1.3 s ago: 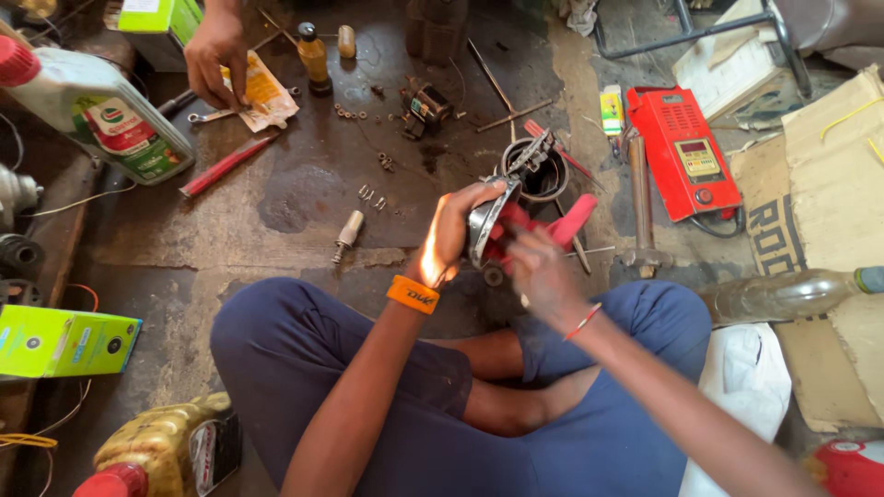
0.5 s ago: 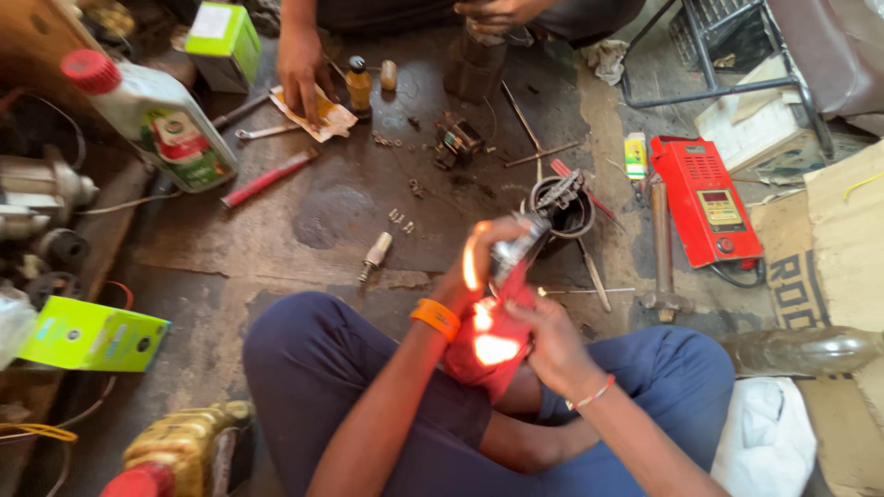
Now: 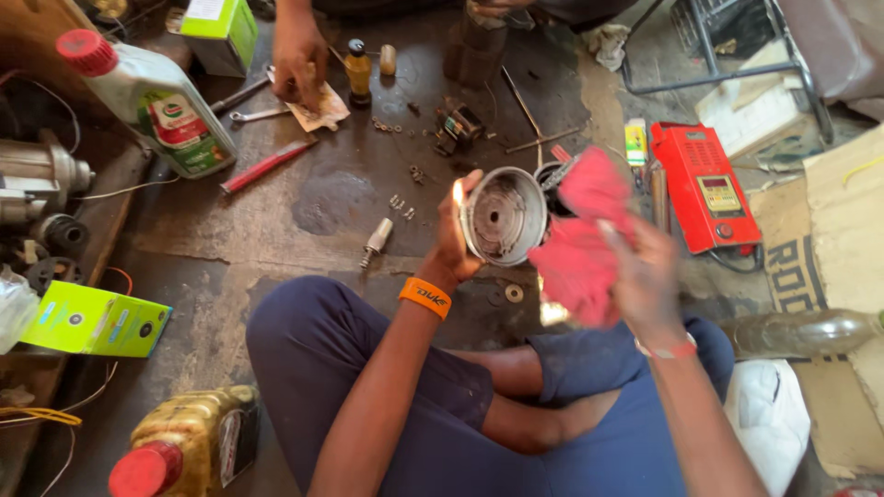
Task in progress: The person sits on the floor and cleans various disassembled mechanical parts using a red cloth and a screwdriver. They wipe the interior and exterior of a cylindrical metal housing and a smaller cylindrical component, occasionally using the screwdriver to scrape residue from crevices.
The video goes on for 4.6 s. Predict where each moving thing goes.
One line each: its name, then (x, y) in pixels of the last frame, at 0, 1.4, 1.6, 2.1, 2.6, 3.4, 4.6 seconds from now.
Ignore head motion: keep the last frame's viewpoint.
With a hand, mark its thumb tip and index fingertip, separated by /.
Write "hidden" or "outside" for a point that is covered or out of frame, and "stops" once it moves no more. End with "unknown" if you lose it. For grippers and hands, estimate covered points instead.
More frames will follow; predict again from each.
round metal housing cover: (504, 217) (521, 226) (525, 233) (508, 224) (526, 232) (573, 238) (565, 266)
red cloth: (586, 242) (700, 293) (597, 311) (620, 307) (549, 270) (560, 288) (562, 320)
left hand: (472, 177)/(515, 187) (476, 179)/(541, 184) (485, 183)/(521, 187) (478, 178)/(534, 195) (517, 200)/(538, 210) (560, 246)/(565, 223) (562, 291)/(579, 219)
right hand: (588, 236)/(574, 214) (807, 274)/(767, 264) (685, 260)/(671, 258) (692, 261)/(680, 241) (592, 250)/(591, 217) (626, 268)/(621, 247) (651, 287)/(640, 285)

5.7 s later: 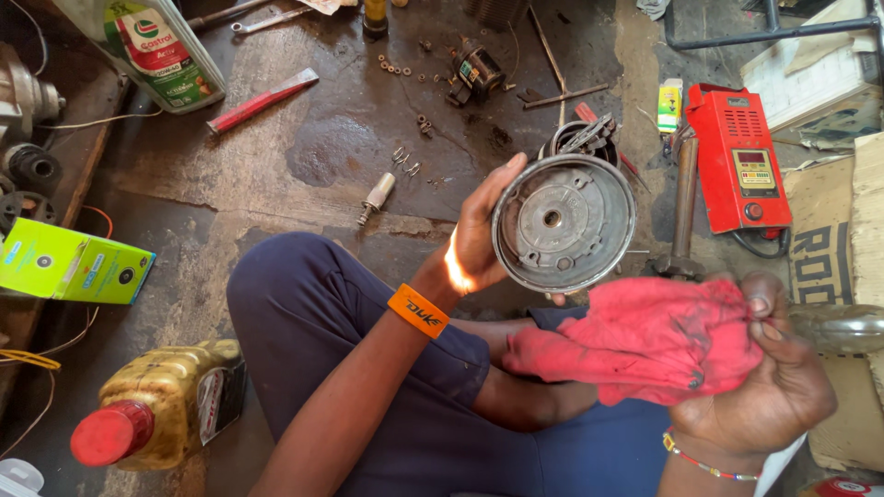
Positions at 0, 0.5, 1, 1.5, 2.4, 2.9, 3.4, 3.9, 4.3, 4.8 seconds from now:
round metal housing cover: (562, 224) (553, 241) (536, 212) (524, 189) (525, 167) (567, 187) (566, 209) (565, 222) (568, 237) (572, 242)
red cloth: (649, 338) (535, 316) (645, 258) (507, 232) (500, 212) (530, 233) (530, 254) (535, 287) (534, 296) (533, 296)
red-handled screwdriver: (608, 139) (608, 139) (608, 139) (608, 139) (774, 352) (620, 347) (596, 346) (617, 345) (621, 351) (609, 365)
left hand: (512, 158)/(580, 178) (553, 206)/(572, 217) (513, 163)/(556, 190) (507, 176)/(550, 195) (492, 178)/(533, 195) (501, 184)/(538, 202) (549, 198)/(585, 234) (555, 202)/(585, 221) (573, 221)/(603, 212) (561, 263)/(609, 205)
right hand: (771, 334)/(764, 329) (555, 279)/(563, 245) (738, 245)/(773, 237) (658, 175)/(653, 168) (740, 304)/(713, 288) (585, 326)/(579, 280) (586, 325)/(574, 289) (602, 334)/(596, 289) (600, 337)/(597, 297) (590, 324)/(567, 305)

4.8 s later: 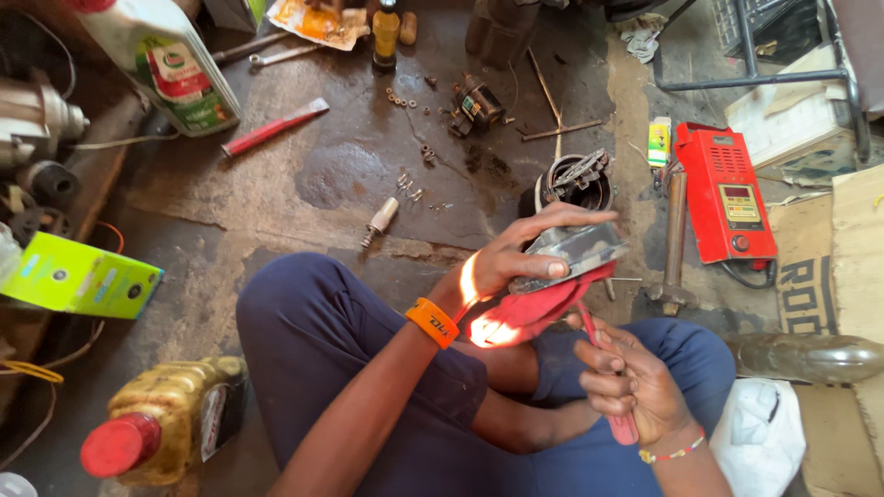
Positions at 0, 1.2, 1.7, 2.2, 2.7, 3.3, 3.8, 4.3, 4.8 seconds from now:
round metal housing cover: (569, 255) (580, 219) (555, 250) (566, 255) (531, 238) (521, 234) (521, 223) (516, 218) (520, 212)
red cloth: (532, 308) (588, 283) (504, 289) (508, 296) (516, 282) (509, 280) (508, 274) (495, 280) (501, 274)
red-handled screwdriver: (605, 370) (589, 347) (589, 322) (596, 355) (573, 319) (592, 295) (589, 287) (576, 296) (570, 292)
left hand: (559, 274)/(603, 222) (536, 259)/(592, 194) (540, 208)/(548, 206) (547, 234)/(585, 215) (531, 221)/(560, 213) (530, 211)/(541, 217) (531, 197)/(527, 216) (540, 214)/(538, 218) (538, 208)/(533, 216)
right hand: (587, 338)/(565, 319) (591, 313)/(588, 321) (576, 320)/(576, 290) (585, 334)/(561, 307) (550, 319)/(556, 311) (581, 306)/(577, 284) (592, 309)/(589, 292) (566, 311)/(559, 281) (553, 315)/(547, 285)

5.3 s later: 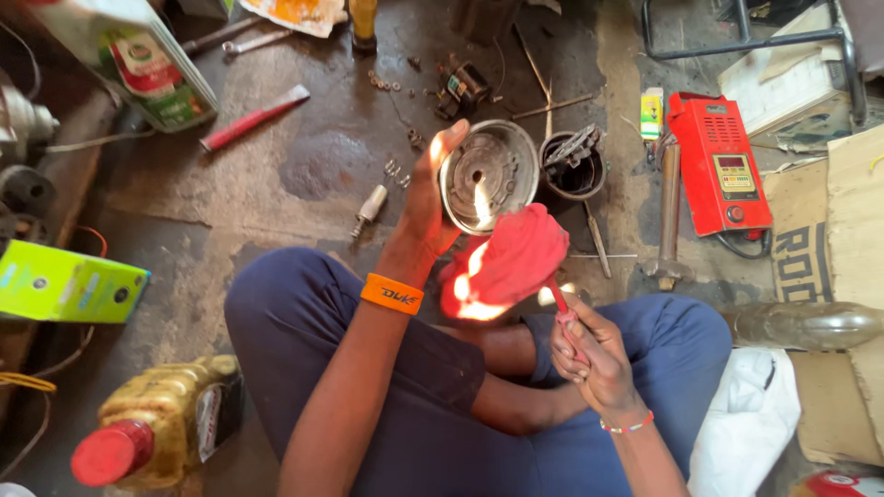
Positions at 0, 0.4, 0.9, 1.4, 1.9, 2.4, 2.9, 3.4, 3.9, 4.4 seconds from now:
round metal housing cover: (489, 177) (497, 206) (483, 215) (525, 216) (542, 272) (515, 280) (518, 284) (515, 294) (523, 307) (526, 236)
red cloth: (506, 262) (530, 283) (598, 214) (594, 241) (608, 224) (634, 237) (580, 195) (589, 238) (571, 244) (554, 316)
red-handled screwdriver: (568, 322) (601, 322) (684, 274) (683, 324) (664, 333) (666, 338) (640, 321) (636, 332) (628, 345) (641, 376)
left hand: (457, 133)/(486, 143) (474, 149)/(505, 165) (460, 148)/(520, 166) (487, 163)/(530, 177) (529, 228)/(582, 226) (533, 258)/(579, 216) (505, 240)/(580, 193) (515, 249)/(567, 247) (535, 260)/(555, 271) (514, 178)/(535, 195)
right hand: (573, 323)/(554, 290) (618, 328)/(594, 297) (681, 281)/(676, 244) (695, 343)/(678, 300) (674, 349)/(663, 306) (684, 343)/(662, 335) (657, 334)/(632, 304) (634, 347)/(632, 316) (606, 301)/(598, 249) (595, 319)/(579, 280)

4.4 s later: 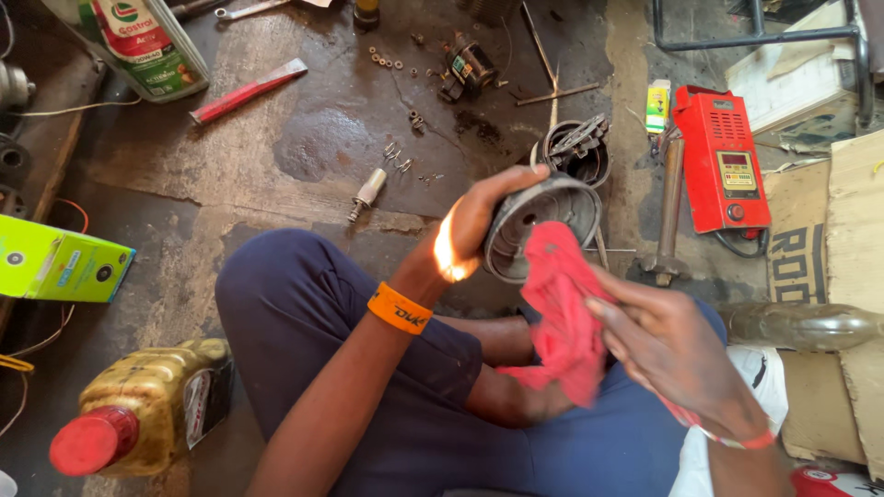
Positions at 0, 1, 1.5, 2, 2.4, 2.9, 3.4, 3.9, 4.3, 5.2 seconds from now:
round metal housing cover: (541, 228) (559, 224) (546, 246) (561, 192) (551, 182) (594, 172) (595, 168) (551, 186) (493, 123) (527, 175)
red cloth: (564, 311) (523, 319) (535, 319) (511, 264) (522, 253) (544, 239) (494, 256) (538, 235) (565, 234) (622, 211)
red-handled screwdriver: (649, 376) (613, 328) (624, 307) (603, 282) (600, 271) (627, 276) (606, 296) (579, 302) (657, 320) (626, 324)
left hand: (533, 168)/(553, 187) (554, 245)/(569, 212) (568, 253)/(563, 259) (539, 165)/(569, 157) (555, 186)/(572, 145) (537, 181)/(584, 131) (527, 198)/(566, 107) (533, 195)/(576, 153) (398, 83)/(483, 68) (455, 111)/(526, 116)
right hand: (606, 316)/(591, 275) (586, 294)/(566, 263) (629, 326)/(620, 295) (625, 288)/(598, 284) (621, 284)/(599, 269) (632, 296)/(616, 267) (634, 306)/(595, 285) (602, 314)/(561, 297) (683, 336)/(638, 308) (654, 337)/(609, 311)

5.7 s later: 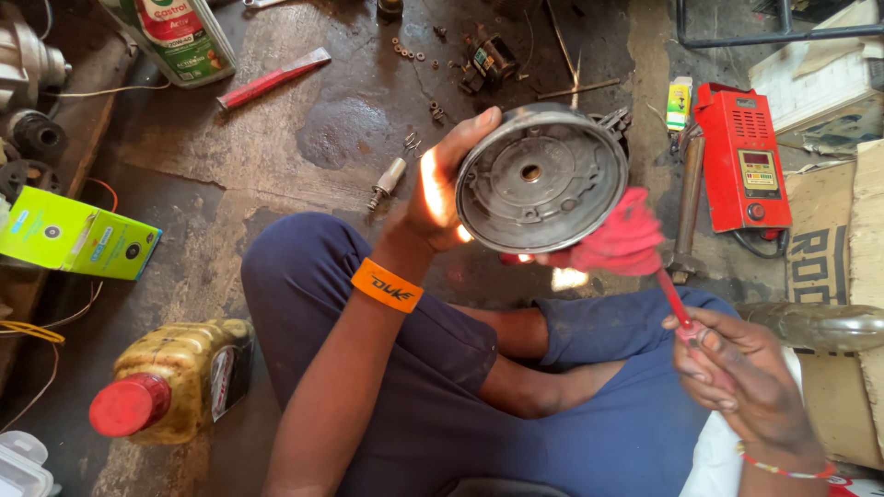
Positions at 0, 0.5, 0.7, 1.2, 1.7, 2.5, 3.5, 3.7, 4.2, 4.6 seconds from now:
round metal housing cover: (541, 179) (537, 276) (573, 219) (539, 295) (572, 231) (512, 308) (496, 247) (459, 230) (475, 228) (516, 175)
red cloth: (612, 240) (508, 298) (589, 165) (624, 184) (644, 208) (549, 367) (585, 246) (559, 235) (650, 225) (527, 242)
red-handled screwdriver: (688, 329) (626, 329) (642, 300) (695, 299) (670, 309) (651, 395) (618, 320) (615, 314) (675, 299) (625, 295)
left hand: (480, 113)/(524, 129) (561, 252)/(555, 266) (571, 183)/(592, 178) (563, 250)/(585, 289) (537, 160)/(577, 188) (543, 273)/(536, 296) (510, 207)/(549, 213) (464, 192)/(518, 195) (487, 190)/(518, 180) (499, 132)/(532, 139)
right hand: (711, 341)/(672, 327) (647, 333)/(632, 332) (649, 314)/(635, 297) (689, 310)/(692, 279) (666, 321)/(671, 290) (666, 398)/(639, 386) (619, 329)/(619, 301) (610, 320)/(616, 296) (671, 309)/(666, 282) (619, 306)/(626, 275)

